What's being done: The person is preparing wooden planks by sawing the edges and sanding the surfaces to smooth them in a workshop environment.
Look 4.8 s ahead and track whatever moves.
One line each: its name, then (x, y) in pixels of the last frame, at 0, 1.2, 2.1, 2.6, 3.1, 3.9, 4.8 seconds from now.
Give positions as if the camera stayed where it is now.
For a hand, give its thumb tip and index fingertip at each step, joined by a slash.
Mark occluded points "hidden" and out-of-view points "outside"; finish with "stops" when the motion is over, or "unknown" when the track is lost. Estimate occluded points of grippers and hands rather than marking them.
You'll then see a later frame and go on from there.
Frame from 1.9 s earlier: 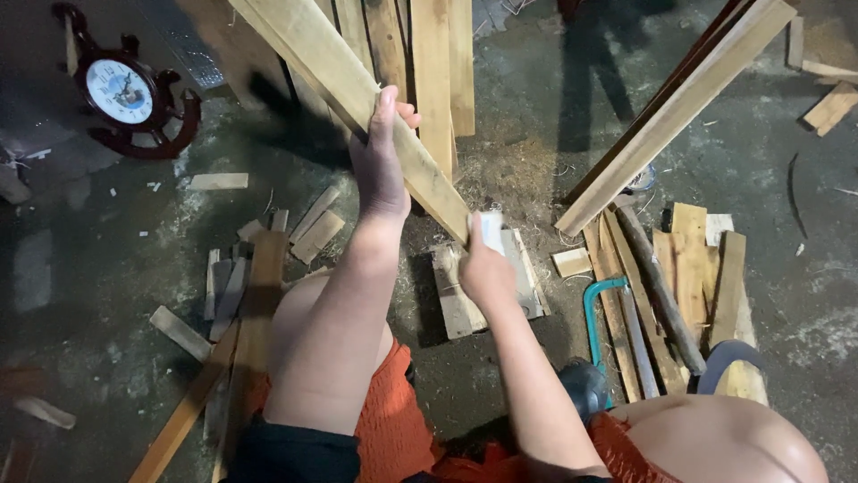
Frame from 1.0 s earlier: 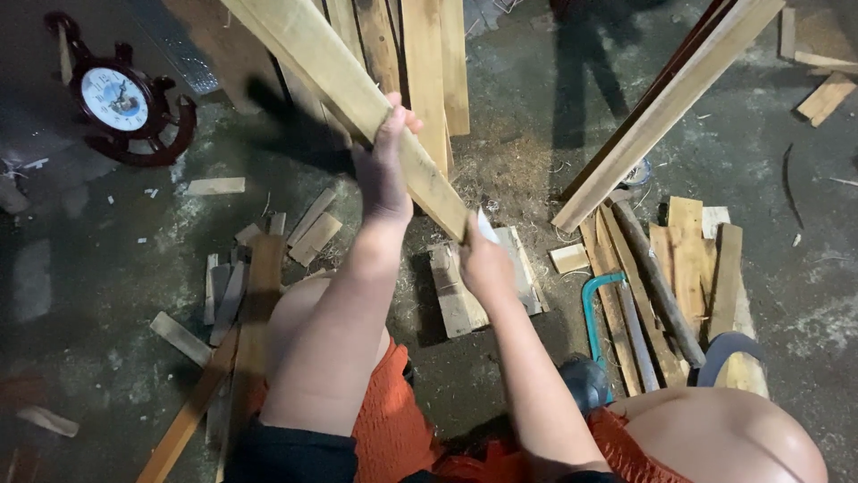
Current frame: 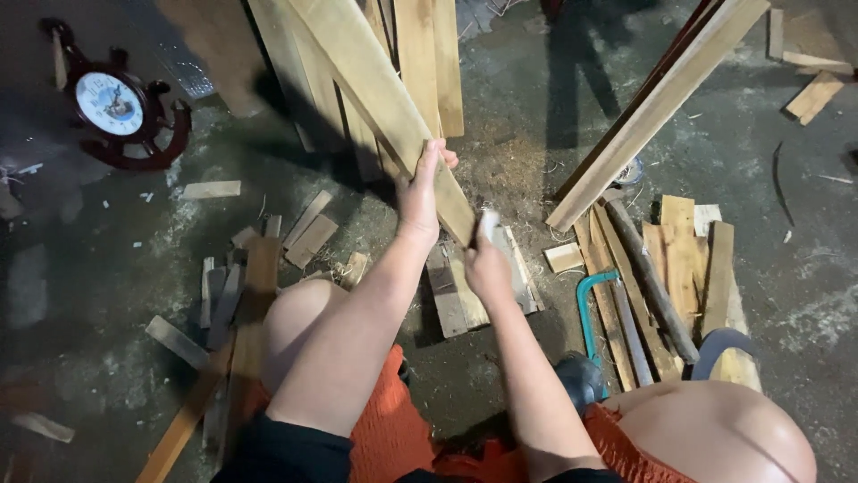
long pale wooden plank: (382, 105) (298, 107) (363, 112) (343, 124) (310, 101) (309, 104) (329, 116)
piece of sandpaper: (488, 225) (502, 237) (494, 230) (468, 228) (454, 204) (469, 223) (502, 257)
left hand: (430, 144)/(439, 144) (336, 116)/(368, 92) (326, 104)/(362, 90) (295, 118)/(325, 73) (342, 106)/(331, 72) (368, 117)/(316, 111) (367, 109)/(318, 104)
right hand: (468, 253)/(473, 243) (499, 259)/(497, 246) (489, 251)/(486, 243) (466, 252)/(462, 238) (442, 248)/(441, 195) (446, 250)/(462, 203) (475, 270)/(495, 250)

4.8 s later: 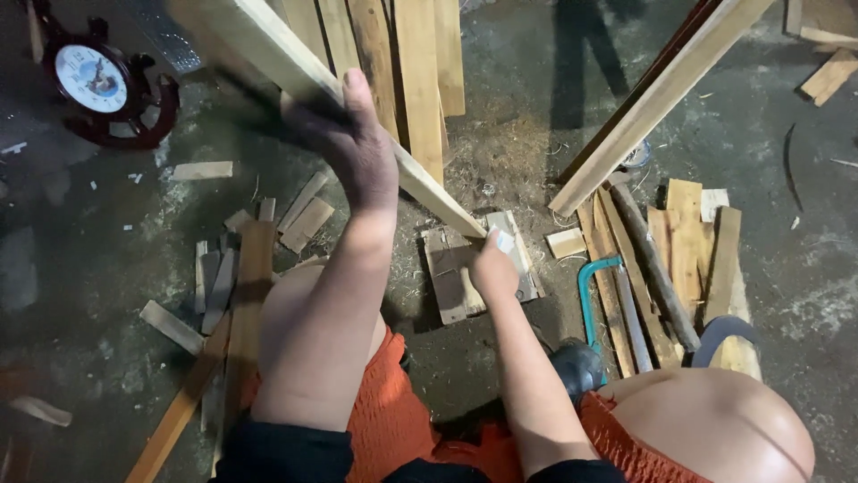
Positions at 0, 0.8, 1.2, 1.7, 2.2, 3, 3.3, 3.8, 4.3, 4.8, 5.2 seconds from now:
long pale wooden plank: (319, 91) (327, 84) (367, 72) (407, 59) (280, 74) (281, 105) (280, 79) (395, 68) (370, 83) (445, 92) (479, 92)
piece of sandpaper: (501, 241) (479, 230) (460, 187) (485, 191) (524, 217) (530, 210) (503, 210) (480, 169) (486, 234) (497, 194) (513, 196)
left hand: (360, 83)/(308, 78) (347, 82)/(360, 69) (414, 101)/(432, 101) (454, 136)/(455, 137) (297, 65)/(362, 67) (208, 67)/(281, 55) (292, 65)/(361, 67) (438, 110)/(450, 96) (408, 97)/(419, 84) (486, 137)/(454, 123) (482, 187)/(461, 156)
right hand: (474, 254)/(494, 234) (469, 250)/(471, 230) (438, 232)/(449, 174) (461, 225)/(472, 188) (497, 234)/(510, 208) (505, 227)/(516, 203) (478, 231)/(488, 209) (456, 214)/(474, 161) (461, 262)/(478, 229) (483, 222)/(489, 192) (502, 218)/(522, 176)

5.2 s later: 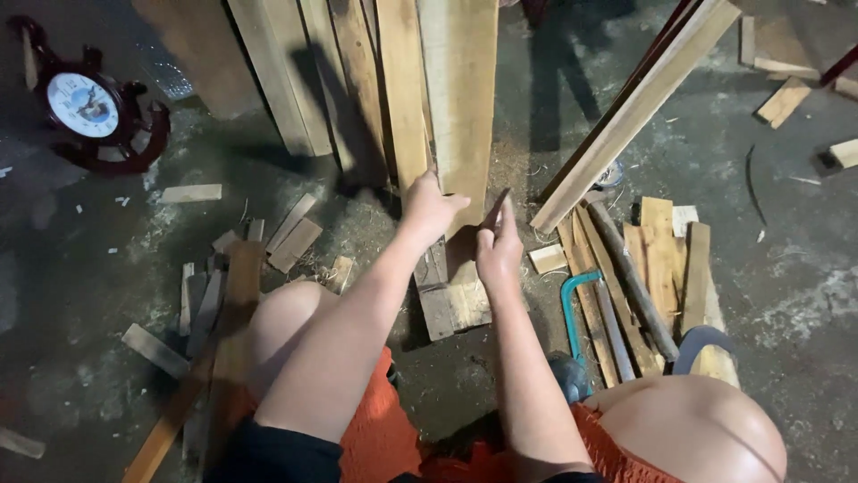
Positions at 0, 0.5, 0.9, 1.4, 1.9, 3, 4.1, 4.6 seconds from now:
long pale wooden plank: (463, 114) (540, 206) (488, 209) (435, 129) (342, 97) (360, 118) (360, 117) (375, 108)
piece of sandpaper: (497, 212) (455, 249) (454, 237) (446, 213) (421, 267) (469, 255) (464, 234) (456, 213)
left hand: (468, 203)/(447, 174) (446, 215)/(455, 205) (459, 193)/(468, 187) (466, 181)/(442, 143) (401, 147)/(380, 106) (397, 135)/(390, 107) (392, 130)/(391, 112) (422, 132)/(407, 113)
right hand: (487, 232)/(505, 193) (448, 245)/(438, 244) (482, 217)/(472, 221) (505, 205)/(492, 222) (441, 244)/(435, 242) (469, 271)/(458, 258) (458, 255)/(449, 237) (449, 246)/(437, 222)

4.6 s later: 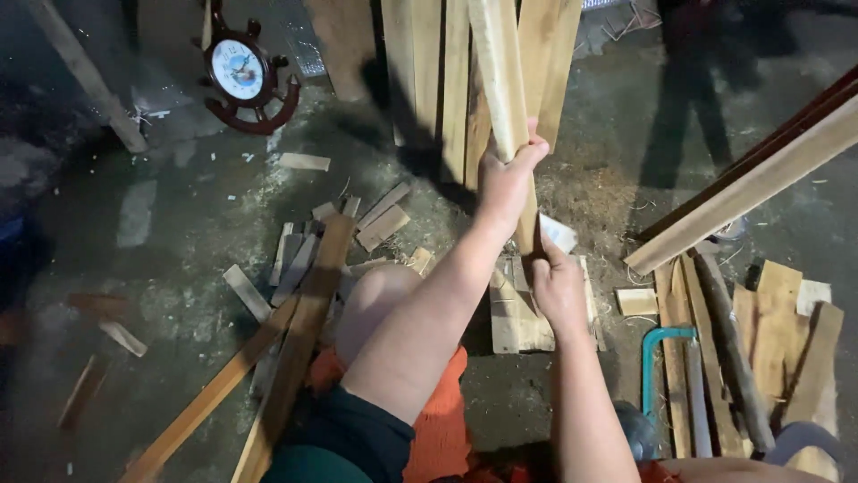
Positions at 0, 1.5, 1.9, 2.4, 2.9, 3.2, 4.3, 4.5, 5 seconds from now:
long pale wooden plank: (507, 114) (536, 130) (531, 126) (520, 123) (561, 134) (571, 140) (562, 128) (558, 126) (548, 125)
piece of sandpaper: (556, 235) (569, 262) (562, 293) (557, 308) (567, 320) stops
left hand: (550, 147)/(537, 125) (565, 158)/(568, 128) (561, 151)/(562, 126) (547, 159)/(566, 142) (592, 184)/(604, 171) (595, 191)/(611, 178) (580, 155)/(591, 137) (575, 162)/(586, 133) (575, 156)/(577, 127)
right hand: (540, 266)/(531, 239) (550, 270)/(553, 257) (548, 306)/(552, 288) (524, 317)/(540, 314) (557, 249)/(563, 239) (564, 246)/(567, 239) outside (823, 384)/(857, 361) (682, 400)/(691, 400)

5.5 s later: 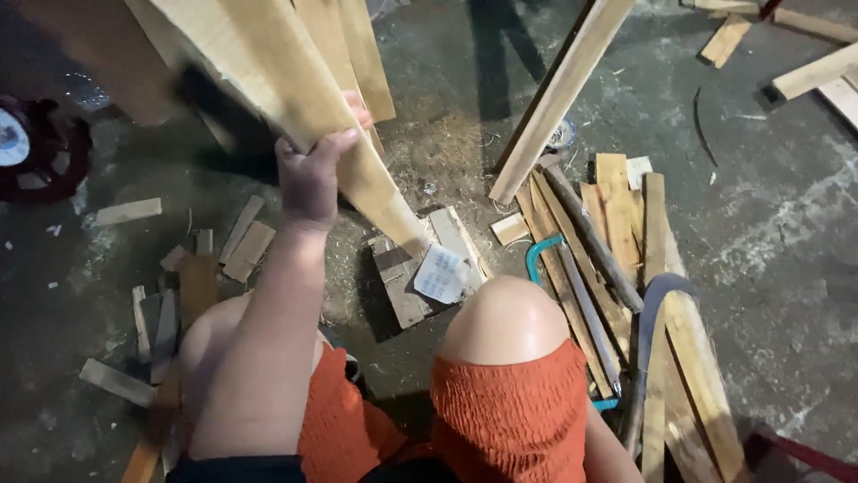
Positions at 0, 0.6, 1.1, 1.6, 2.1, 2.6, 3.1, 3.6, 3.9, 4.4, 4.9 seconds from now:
long pale wooden plank: (308, 105) (306, 115) (279, 107) (258, 107) (222, 101) (211, 109) (213, 112) (209, 111) (213, 116) (219, 124) (225, 117)
long-handled hooked machete: (645, 349) (644, 355) (637, 357) (579, 284) (370, 247) (361, 233) (373, 230) (364, 234) stops
left hand: (354, 128)/(345, 101) (347, 138)/(336, 100) (320, 140)/(317, 101) (294, 124)/(295, 94) (270, 116)/(261, 93) (260, 123)/(259, 102) (272, 132)/(272, 109) (266, 126)/(262, 104) (267, 130)/(268, 110) (277, 145)/(269, 114) (276, 134)/(270, 107)
right hand: (553, 342)/(559, 336) (616, 391)/(638, 375) (623, 382)/(636, 381) (563, 373)/(572, 286) (387, 265)/(390, 253) (368, 251)/(378, 247) (379, 253)/(387, 248) (371, 254)/(377, 253) (373, 261)/(380, 256) (378, 251)/(383, 252) (376, 253)/(384, 254)

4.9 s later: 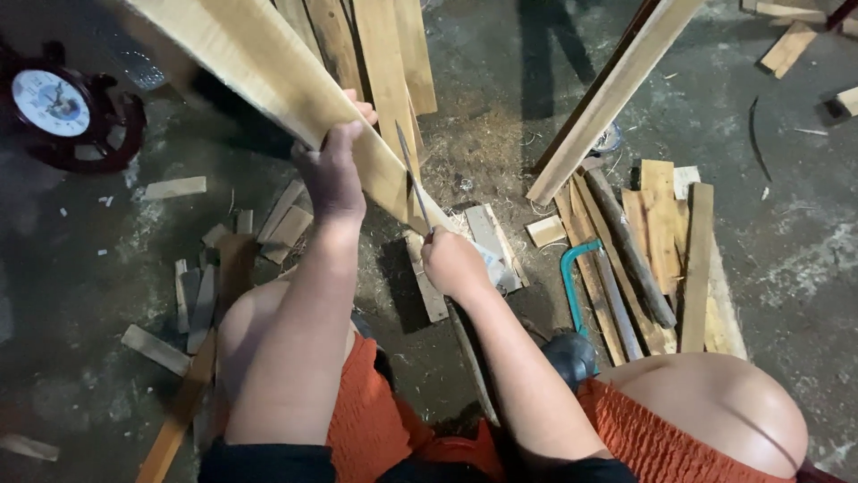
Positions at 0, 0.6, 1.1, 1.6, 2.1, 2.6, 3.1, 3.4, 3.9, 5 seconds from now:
long pale wooden plank: (308, 105) (317, 101) (310, 104) (309, 96) (320, 101) (329, 109) (363, 100) (367, 101) (363, 102) (320, 114)
long-handled hooked machete: (430, 231) (436, 233) (437, 236) (432, 233) (441, 235) (440, 238) (457, 246) (451, 237) (451, 240) (776, 292)
left hand: (354, 125)/(350, 97) (360, 128)/(369, 102) (348, 129)/(359, 94) (344, 126)/(359, 94) (352, 133)/(369, 95) (368, 133)/(367, 101) (411, 110)/(386, 95) (411, 116)/(382, 99) (409, 116)/(386, 102) (358, 106)/(357, 78)
right hand: (429, 247)/(435, 249) (435, 248)/(440, 254) (436, 252)/(440, 256) (432, 253)/(434, 251) (441, 247)/(443, 259) (442, 256)/(445, 261) (448, 266)/(458, 267) (444, 254)/(445, 258) (434, 260)/(446, 257) (762, 273)/(747, 261)

